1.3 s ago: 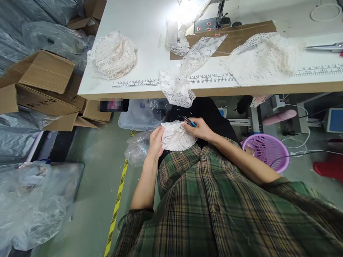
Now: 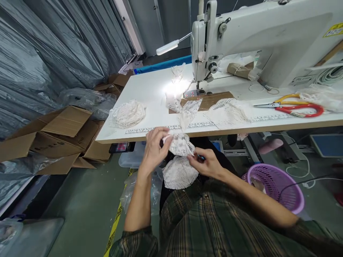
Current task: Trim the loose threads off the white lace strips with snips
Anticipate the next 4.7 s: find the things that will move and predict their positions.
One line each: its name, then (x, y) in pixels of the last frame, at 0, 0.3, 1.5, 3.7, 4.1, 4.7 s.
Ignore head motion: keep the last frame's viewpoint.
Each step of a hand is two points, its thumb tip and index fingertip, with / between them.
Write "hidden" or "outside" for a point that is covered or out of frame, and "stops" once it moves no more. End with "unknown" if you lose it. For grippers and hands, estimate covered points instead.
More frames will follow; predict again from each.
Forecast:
blue-handled thread snips: (199, 157) (216, 181) (191, 154) hidden hidden (270, 89)
white lace strip: (181, 145) (189, 175) (185, 172) hidden hidden hidden
white lace strip: (190, 113) (196, 136) (197, 131) stops
white lace strip: (173, 104) (178, 119) (178, 116) stops
white lace strip: (181, 87) (187, 96) stops
white lace strip: (177, 74) (180, 78) (180, 84) stops
scalloped white lace piece: hidden hidden hidden hidden (223, 123) (193, 167)
left hand: (172, 139)/(170, 143) (179, 178)/(174, 180) (191, 161)/(192, 161) unknown
right hand: (188, 159)/(198, 165) (206, 186)/(213, 190) (191, 153)/(195, 162) unknown

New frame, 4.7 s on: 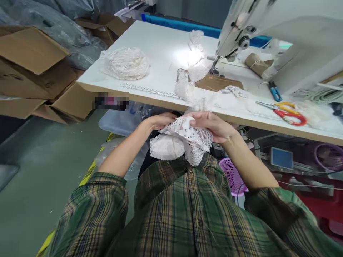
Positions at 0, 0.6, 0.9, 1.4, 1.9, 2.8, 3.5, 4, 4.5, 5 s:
white lace strip: (199, 106) (199, 106) (199, 106) (199, 106) (199, 106) (199, 106) (199, 106) (199, 106) (196, 110) (169, 140)
white lace strip: (184, 86) (184, 86) (184, 86) (184, 86) (184, 86) (184, 86) (184, 86) (184, 86) (184, 86) (176, 112)
white lace strip: (199, 70) (199, 70) (199, 70) (199, 70) (199, 70) (199, 70) (199, 70) (199, 70) (199, 70) (196, 90)
white lace strip: (195, 53) (195, 53) (195, 53) (195, 53) (195, 53) (195, 53) (195, 53) (195, 53) (195, 53) (193, 70)
scalloped white lace piece: (191, 136) (173, 138) (174, 138) (182, 138) (186, 143) (184, 145) (186, 140) (183, 142) hidden hidden
right hand: (189, 124)/(182, 121) (177, 129)/(178, 126) (179, 129)/(181, 128) (186, 135)/(185, 135) (190, 134)/(187, 139) (190, 144)/(186, 149) (192, 136)/(194, 139) (193, 136)/(190, 135) (218, 120)/(214, 116) (259, 99)/(259, 92)

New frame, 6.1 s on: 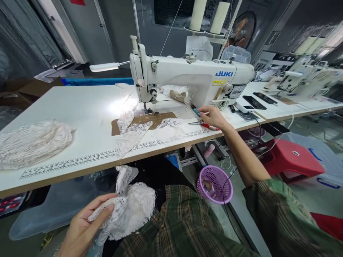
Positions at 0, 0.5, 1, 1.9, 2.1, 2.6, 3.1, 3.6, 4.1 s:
blue-handled thread snips: (196, 111) (195, 112) (182, 132) (143, 192) (145, 188) (124, 199) (124, 200) (140, 172) (140, 205)
white lace strip: (110, 211) (100, 216) (114, 223) (126, 209) (132, 205) (122, 214) (120, 215) (122, 209) hidden
white lace strip: (125, 177) (125, 177) (125, 177) (125, 177) (125, 177) (125, 177) (125, 177) (125, 177) (123, 214)
white lace strip: (132, 137) (132, 137) (132, 137) (132, 137) (132, 137) (132, 137) (132, 137) (132, 137) (129, 155)
white lace strip: (125, 121) (125, 121) (125, 121) (125, 121) (125, 121) (125, 121) (125, 121) (125, 121) (123, 133)
left hand: (116, 205)/(115, 200) (111, 210)/(106, 212) (120, 226)/(124, 220) (133, 200)/(139, 194) (137, 201)/(137, 195) (125, 204)/(127, 203) (126, 203)/(127, 207) (125, 205)/(125, 210) (115, 201)/(122, 185)

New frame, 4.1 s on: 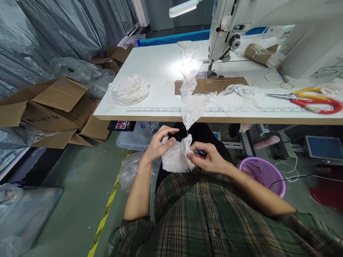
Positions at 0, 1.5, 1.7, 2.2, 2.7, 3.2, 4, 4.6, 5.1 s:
blue-handled thread snips: (198, 152) (188, 142) (196, 146) (199, 143) (200, 144) (200, 143) (204, 140) (214, 135) (213, 136)
white lace strip: (186, 151) (184, 152) (184, 151) (188, 151) (188, 151) (190, 151) (192, 148) (198, 138) (198, 138)
left hand: (178, 141)/(180, 134) (188, 148)/(187, 150) (187, 145)/(188, 145) (189, 145)/(190, 140) (191, 145)/(184, 143) (191, 146)/(188, 145) (184, 146)/(181, 135) (198, 134)/(194, 133) (196, 135)/(187, 136)
right hand: (187, 155)/(192, 159) (186, 142)/(192, 149) (187, 149)/(191, 151) (190, 148)/(190, 150) (192, 147)/(190, 147) (193, 147)/(190, 146) (197, 143)/(192, 145) (202, 134)/(202, 134) (202, 135)/(202, 136)

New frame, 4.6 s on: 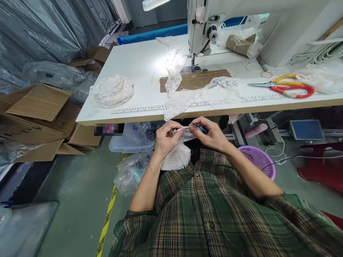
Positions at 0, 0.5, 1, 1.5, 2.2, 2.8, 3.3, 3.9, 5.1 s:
blue-handled thread snips: (202, 129) (200, 130) (195, 131) (195, 126) (193, 131) (190, 127) (189, 129) (189, 141) (186, 139)
white lace strip: (184, 134) (182, 134) (182, 139) (183, 143) (180, 138) (184, 148) (183, 149) stops
left hand: (186, 130)/(183, 130) (183, 131)/(175, 133) (186, 136)/(176, 118) (189, 137)/(183, 125) (177, 136)/(175, 120) (189, 141)/(186, 139) (188, 140)/(187, 142) (186, 142)/(185, 145) (186, 141)/(185, 145)
right hand: (190, 130)/(190, 129) (190, 131)/(190, 131) (184, 134)/(183, 135) (187, 130)/(189, 134) (182, 133)/(187, 140) (182, 130)/(188, 137) (181, 133)/(188, 139) (191, 139)/(193, 151) (187, 138)/(191, 147)

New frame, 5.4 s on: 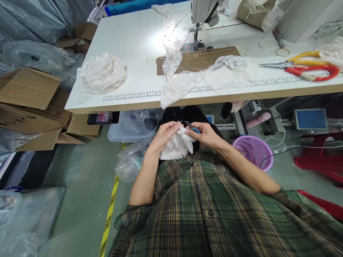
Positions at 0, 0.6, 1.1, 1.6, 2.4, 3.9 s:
blue-handled thread snips: (192, 128) (211, 110) (189, 123) (196, 118) (189, 118) (197, 126)
small stack of white lace pieces: (174, 151) (173, 146) (175, 150) (166, 154) (171, 147) (173, 144)
white lace strip: (182, 138) (201, 122) (179, 139) (183, 137) (179, 136) hidden
left hand: (181, 124)/(182, 129) (173, 141)/(173, 133) (180, 134)/(176, 125) (173, 129)/(181, 134) (166, 136)/(162, 125) (170, 145)/(162, 141)
right hand: (183, 132)/(186, 133) (202, 116)/(203, 119) (179, 130)/(179, 133) (187, 126)/(182, 124) (182, 124)/(180, 123) (190, 124)/(186, 126)

